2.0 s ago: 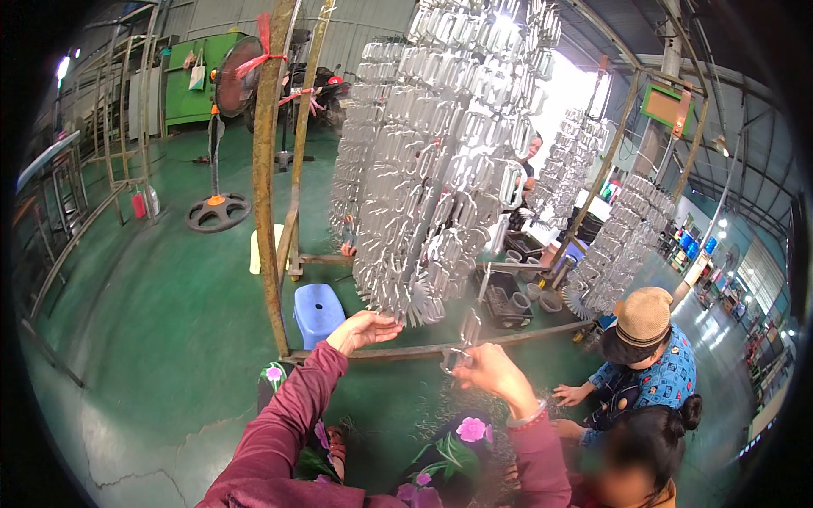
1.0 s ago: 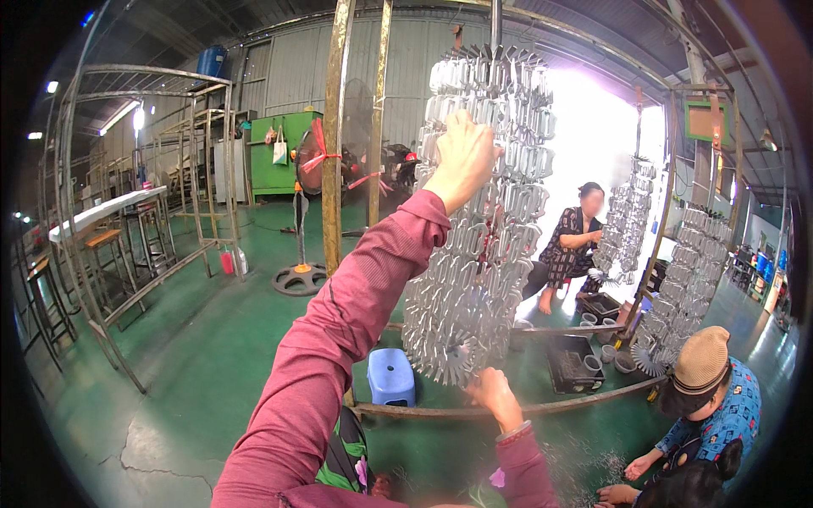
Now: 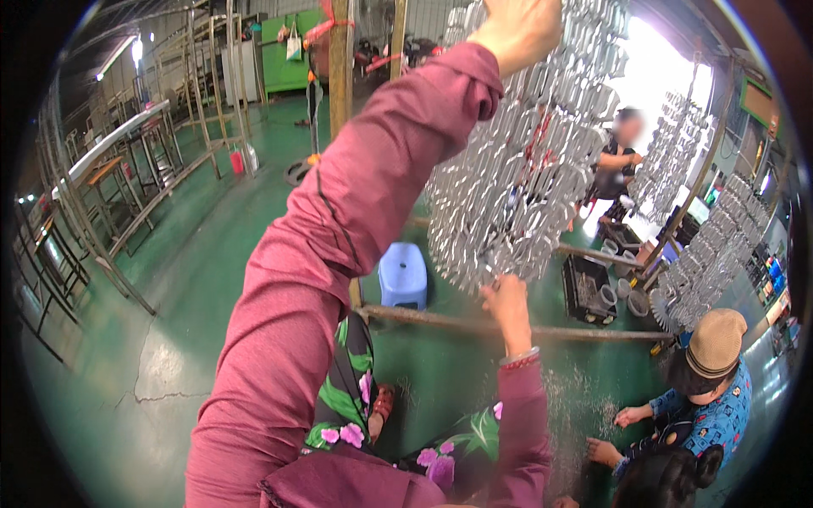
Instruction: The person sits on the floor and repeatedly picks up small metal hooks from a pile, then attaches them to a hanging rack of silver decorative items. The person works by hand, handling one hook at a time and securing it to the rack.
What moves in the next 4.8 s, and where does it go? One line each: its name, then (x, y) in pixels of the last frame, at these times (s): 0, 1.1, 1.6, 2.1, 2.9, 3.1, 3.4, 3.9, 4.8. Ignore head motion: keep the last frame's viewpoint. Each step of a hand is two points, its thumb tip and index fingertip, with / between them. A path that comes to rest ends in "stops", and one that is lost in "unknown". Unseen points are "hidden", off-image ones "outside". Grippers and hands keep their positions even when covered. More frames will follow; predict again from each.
hanging cylindrical rack of silver parts: (527, 133) (512, 162) (519, 163) (518, 164) (447, 260) stops
chain of linked silver buckles: (527, 178) (539, 201) (550, 203) (551, 201) (515, 268) (508, 281) (491, 294) (476, 297) (481, 275)
small metal hook: hidden hidden hidden hidden (491, 321) (484, 321) (483, 316) (473, 354) hidden
left hand: (541, 12)/outside (450, 277)/(456, 281) (462, 283)/(468, 284) (469, 289)/(473, 288) (477, 308)/(488, 315) (482, 316)/(485, 321) (484, 308)/(487, 313) (469, 356)/(469, 357) (465, 398)/(463, 398)
right hand: (485, 288)/(490, 292) (478, 278)/(486, 275) (485, 282)/(498, 270) (495, 285)/(503, 273) (492, 308)/(496, 306) (493, 310)/(496, 306) (490, 298)/(491, 302) (484, 307)/(494, 300) (490, 298)/(498, 296)

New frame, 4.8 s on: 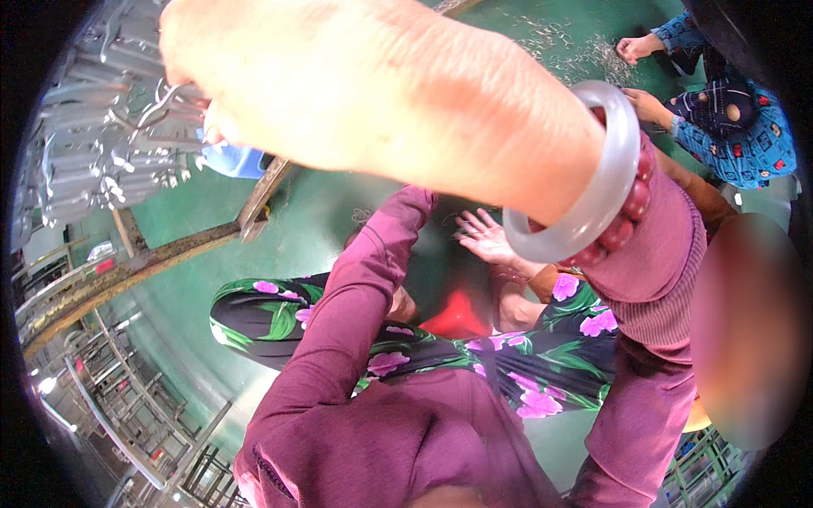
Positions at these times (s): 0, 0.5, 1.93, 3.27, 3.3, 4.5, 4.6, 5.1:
chain of linked silver buckles: (159, 102) hidden hidden (153, 88) (137, 88) (171, 46) (171, 46) hidden
small metal hook: hidden (431, 115) (277, 156) hidden hidden hidden hidden (472, 228)
left hand: (451, 146)/(449, 147) (424, 138)/(427, 131) (257, 162)/(265, 139) (334, 126)/(341, 120) (345, 131)/(349, 124) (471, 219)/(469, 215) (470, 218)/(468, 214) (471, 230)/(468, 230)
right hand: (261, 80)/(275, 50) (244, 57)/(262, 30) (261, 123)/(272, 117) (384, 110)/(421, 68) (364, 118)/(396, 73) (444, 242)/(448, 236) (435, 237)/(437, 231) (474, 153)/(483, 120)

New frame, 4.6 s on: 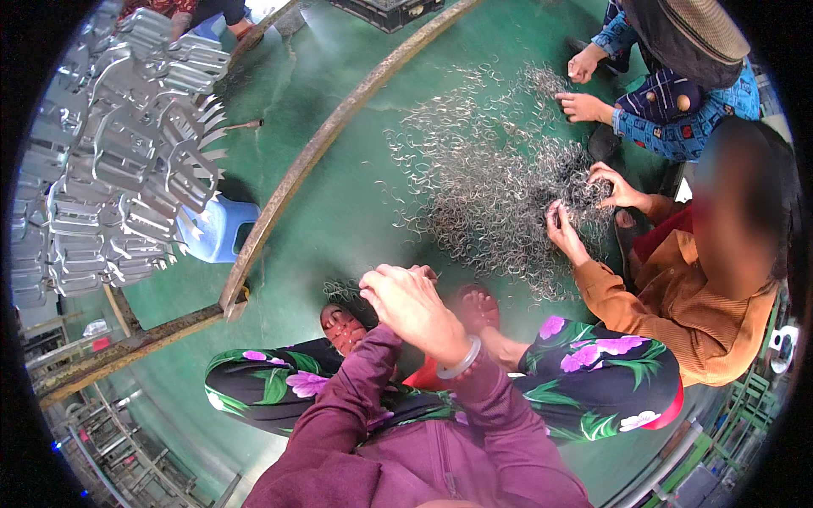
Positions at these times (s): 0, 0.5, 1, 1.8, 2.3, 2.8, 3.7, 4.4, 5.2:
left hand: (427, 274)/(425, 270) (426, 284)/(425, 284) (432, 282)/(430, 281) (430, 287)/(430, 287) (429, 293)/(428, 290) (428, 291)/(428, 288) (429, 286)/(426, 284) (437, 286)/(434, 283) (437, 280)/(434, 275)
right hand: (369, 293)/(372, 287) (419, 214)/(421, 183) (491, 202)/(486, 194) (517, 152)/(516, 148) (491, 135)/(503, 112) (461, 196)/(463, 191) (501, 169)/(505, 169) (471, 174)/(473, 172) (462, 173)/(460, 172)

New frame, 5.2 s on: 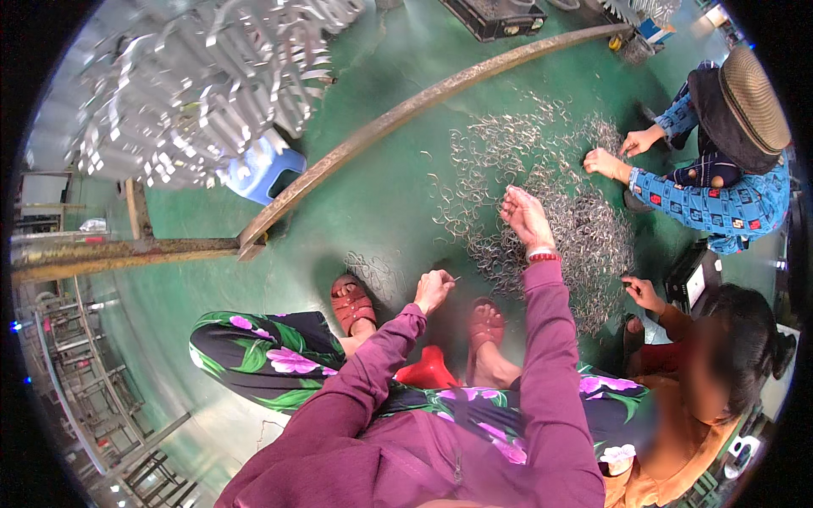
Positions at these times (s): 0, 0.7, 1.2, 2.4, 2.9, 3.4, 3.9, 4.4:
hanging cylindrical rack of silver parts: (203, 89) (203, 89) (203, 89) (203, 89) (203, 89) (203, 89) (203, 89) outside
small metal hook: (455, 278) (397, 190) (352, 174) (364, 128) (326, 132) hidden hidden hidden
left hand: (452, 285)/(449, 279) (389, 202)/(392, 190) (350, 202)/(353, 197) (368, 147)/(384, 135) (321, 145)/(338, 136) (299, 178)/(306, 158) (290, 189)/(304, 155) (260, 149)/(273, 137)
right hand: (511, 191)/(508, 189) (415, 167)/(410, 167) (301, 130)/(307, 106) (345, 114)/(354, 102) (295, 129)/(313, 122) (279, 121)/(292, 107) (376, 272)/(384, 267) (317, 105)/(329, 97)

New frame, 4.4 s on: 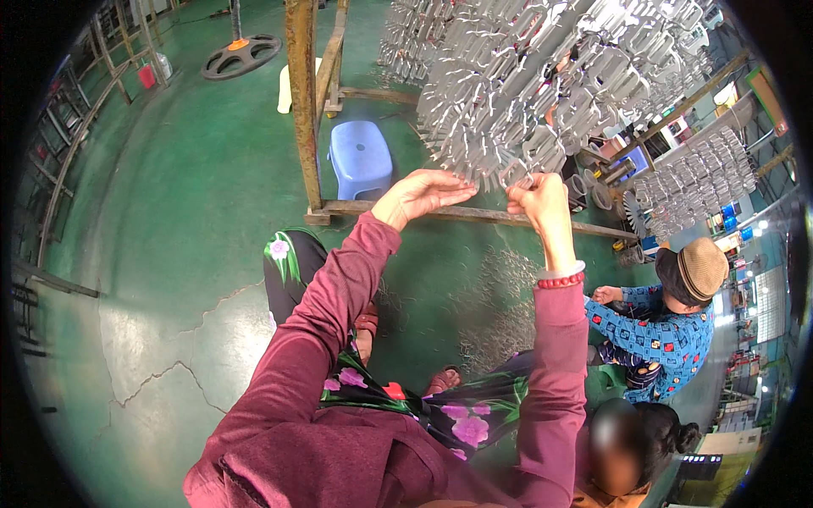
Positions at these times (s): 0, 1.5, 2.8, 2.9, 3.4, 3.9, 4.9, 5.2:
hanging cylindrical rack of silver parts: (540, 76) (549, 77) (544, 49) (544, 41) outside outside (555, 2) outside
chain of linked silver buckles: (584, 114) (581, 107) (591, 100) (591, 97) hidden hidden hidden hidden
chain of linked silver buckles: hidden hidden hidden hidden hidden (681, 11) (665, 13) (653, 16)
left hand: (453, 178)/(460, 179) (473, 189)/(477, 188) (460, 186)/(467, 186) (459, 186)/(465, 186) (453, 178)/(455, 172) (448, 179)/(450, 172) (455, 178)/(458, 172) (457, 181)/(464, 174)
right hand: (512, 192)/(514, 192) (501, 187)/(505, 165) (496, 178)/(499, 181) (496, 178)/(498, 180) (611, 104)/(610, 85) unknown

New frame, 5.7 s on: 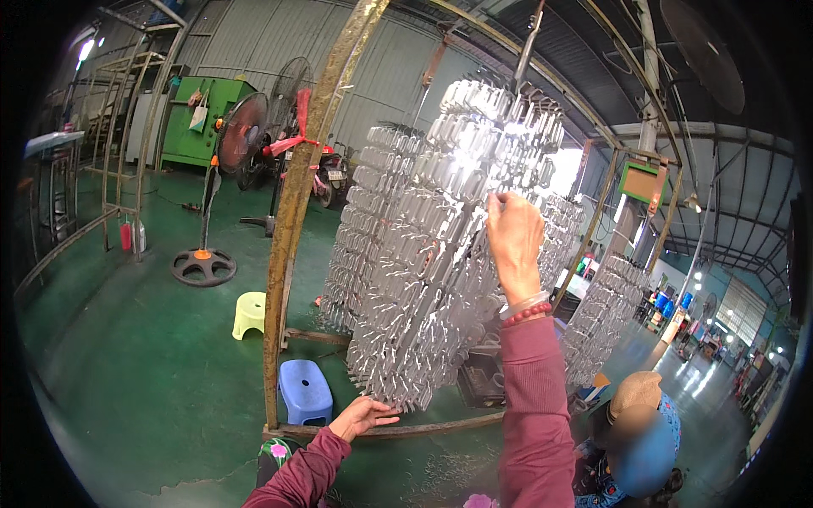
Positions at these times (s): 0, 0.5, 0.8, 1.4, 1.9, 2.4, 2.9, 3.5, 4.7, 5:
hanging cylindrical rack of silver parts: (445, 248) (437, 323) (418, 323) (424, 310) (420, 325) (435, 324) (432, 340) (399, 398) (422, 341) (422, 341)
chain of linked silver buckles: (483, 241) (457, 356) (457, 356) (452, 342) (446, 356) (452, 349) (438, 365) (404, 401) (442, 359) (447, 350)
left hand: (385, 408)/(390, 398) (389, 405)/(380, 403) (371, 397)/(376, 384) (374, 400)/(374, 392) (372, 402)/(376, 387) (372, 396)/(381, 382) (375, 396)/(386, 381) (371, 394)/(377, 391) (400, 462)/(402, 463) (407, 416)/(411, 416)
right hand: (492, 195)/(499, 199) (535, 290)/(535, 291) (430, 401)/(435, 406) (429, 400)/(432, 400) (421, 401)/(422, 409) (419, 401)/(419, 407) (414, 400)/(416, 405) (416, 394)/(416, 392) (422, 403)/(421, 405) (428, 409)/(424, 412)

